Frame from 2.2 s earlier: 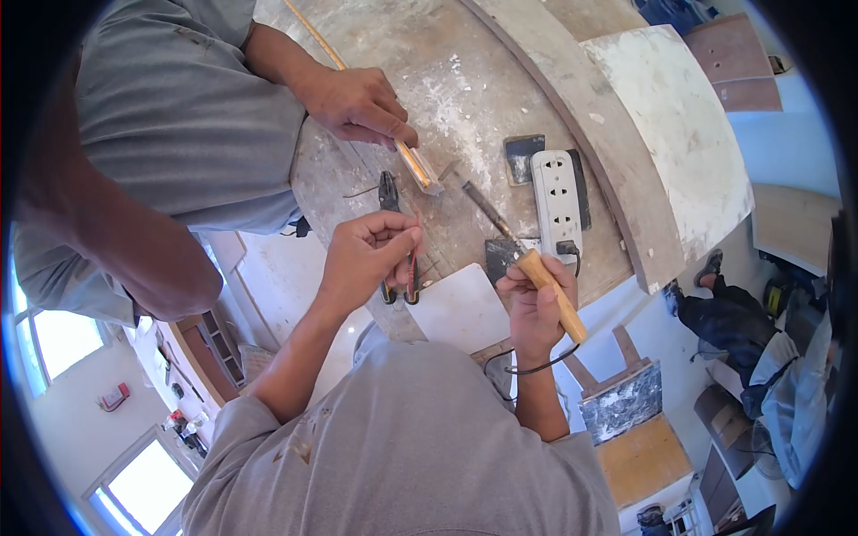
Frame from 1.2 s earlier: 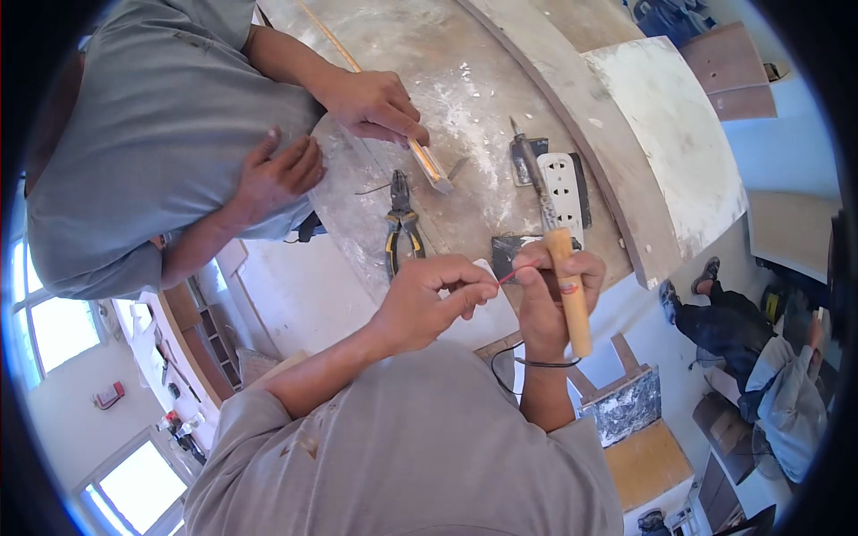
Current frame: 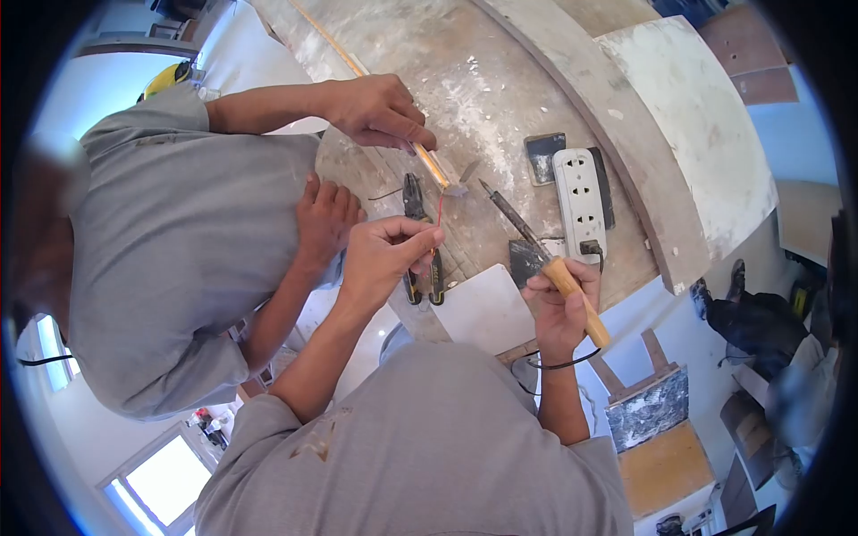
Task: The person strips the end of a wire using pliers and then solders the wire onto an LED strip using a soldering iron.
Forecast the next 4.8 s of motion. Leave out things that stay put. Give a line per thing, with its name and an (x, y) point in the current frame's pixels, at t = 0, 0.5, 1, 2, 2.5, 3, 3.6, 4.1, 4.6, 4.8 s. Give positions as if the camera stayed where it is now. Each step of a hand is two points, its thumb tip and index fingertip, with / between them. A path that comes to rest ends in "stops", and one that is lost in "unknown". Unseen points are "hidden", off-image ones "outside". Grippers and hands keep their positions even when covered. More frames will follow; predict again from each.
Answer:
soldering iron with wooden handle: (551, 265) (529, 262) (522, 263) (524, 261) (537, 255) (540, 253) (545, 254) (537, 253) (530, 241) (524, 243)
short red wire: (438, 241) (440, 235) (442, 236) (446, 238) (400, 159) (414, 155) (390, 168) (398, 188) (412, 159) (415, 160)
left hand: (439, 233)/(436, 238) (442, 229)/(438, 236) (443, 227)/(440, 233) (438, 229)/(441, 234) (412, 160)/(418, 132) (419, 162)/(424, 144) (399, 183)/(406, 170) (410, 197)/(411, 185) (421, 171)/(427, 149) (422, 172)/(428, 149)
right hand: (580, 294)/(565, 259) (556, 291)/(544, 259) (542, 290)/(535, 260) (546, 290)/(538, 259) (558, 291)/(551, 248) (563, 291)/(554, 246) (566, 295)/(559, 247) (556, 291)/(551, 248) (533, 288)/(540, 242) (531, 294)/(535, 241)

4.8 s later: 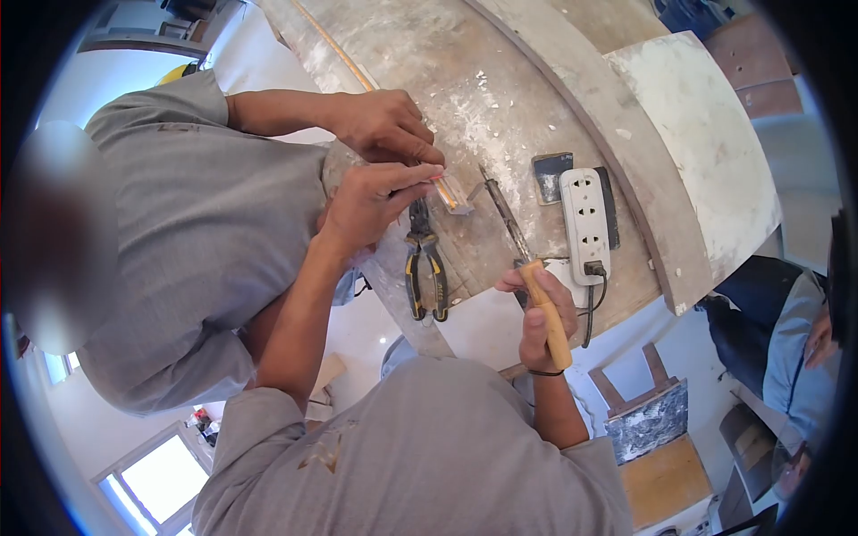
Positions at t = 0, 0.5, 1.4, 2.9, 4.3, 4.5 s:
soldering iron with wooden handle: (530, 267) (539, 287) (524, 287) (519, 284) hidden hidden
short red wire: (422, 180) (439, 254) (449, 250) stops
left hand: (430, 192)/(436, 168) (434, 239)/(451, 251) (448, 234)/(455, 238) (446, 235)/(452, 241) (456, 231)/(457, 247) (457, 231)/(457, 247)
right hand: (534, 317)/(540, 264) (568, 331)/(559, 272) (545, 318)/(540, 282) (539, 315)/(535, 281) unknown

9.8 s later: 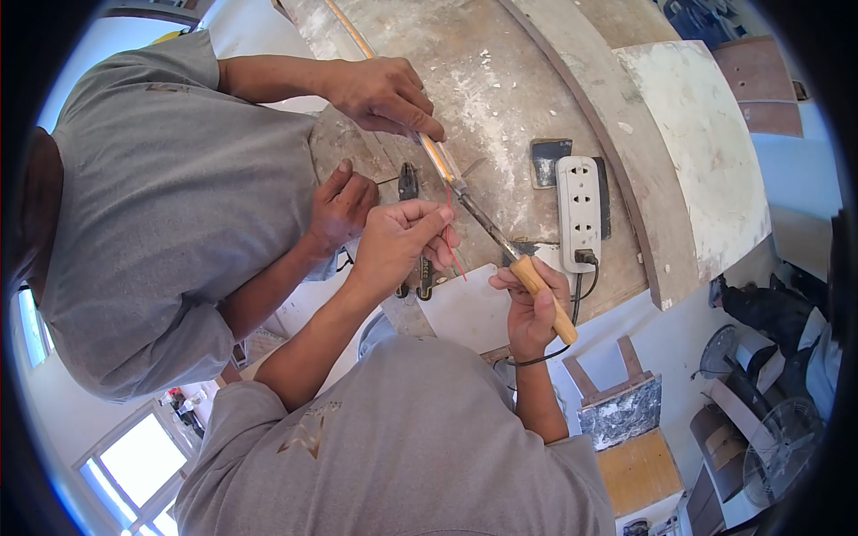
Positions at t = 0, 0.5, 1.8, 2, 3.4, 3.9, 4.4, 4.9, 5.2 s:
soldering iron with wooden handle: (520, 263) (517, 264) (512, 268) (512, 268) (536, 271) (515, 266) stops
right hand: (544, 292)/(532, 258) (540, 292)/(531, 257) (522, 304)/(526, 266) (522, 303)/(526, 266) (548, 311)/(550, 270) (527, 301)/(529, 264) (533, 295)/(529, 260) stops

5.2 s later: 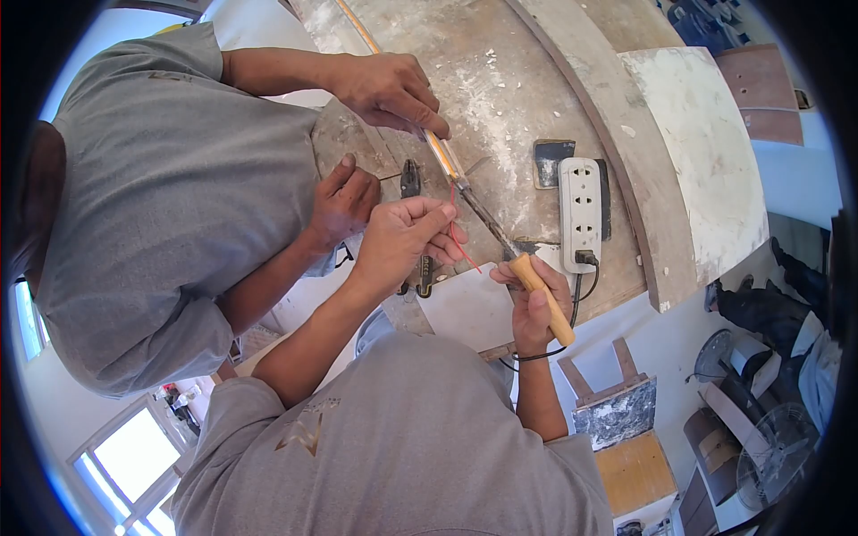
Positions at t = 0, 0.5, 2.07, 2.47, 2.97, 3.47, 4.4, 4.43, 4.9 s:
right hand: (538, 291)/(532, 256) (548, 299)/(543, 257) (532, 298)/(532, 264) (526, 299)/(532, 266) stops

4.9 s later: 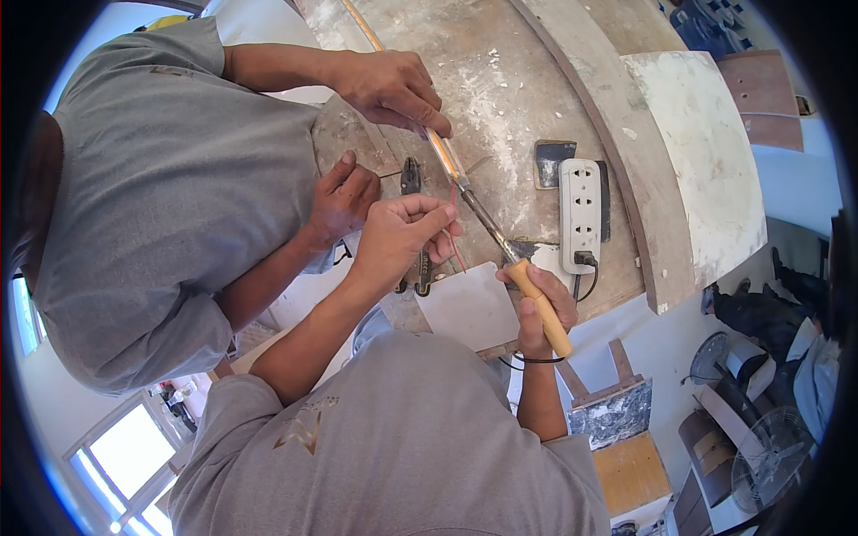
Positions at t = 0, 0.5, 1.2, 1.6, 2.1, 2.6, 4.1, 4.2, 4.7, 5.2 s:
soldering iron with wooden handle: (516, 267) (516, 267) (522, 268) (519, 267) (519, 268) (520, 268) (521, 266) (520, 266) (518, 266) (538, 267)
right hand: (523, 299)/(530, 265) (524, 297)/(529, 267) (530, 306)/(536, 265) (527, 304)/(533, 263) (526, 303)/(532, 264) (529, 304)/(535, 265) (530, 302)/(534, 261) (529, 301)/(534, 260) (526, 302)/(531, 261) (548, 307)/(551, 263)

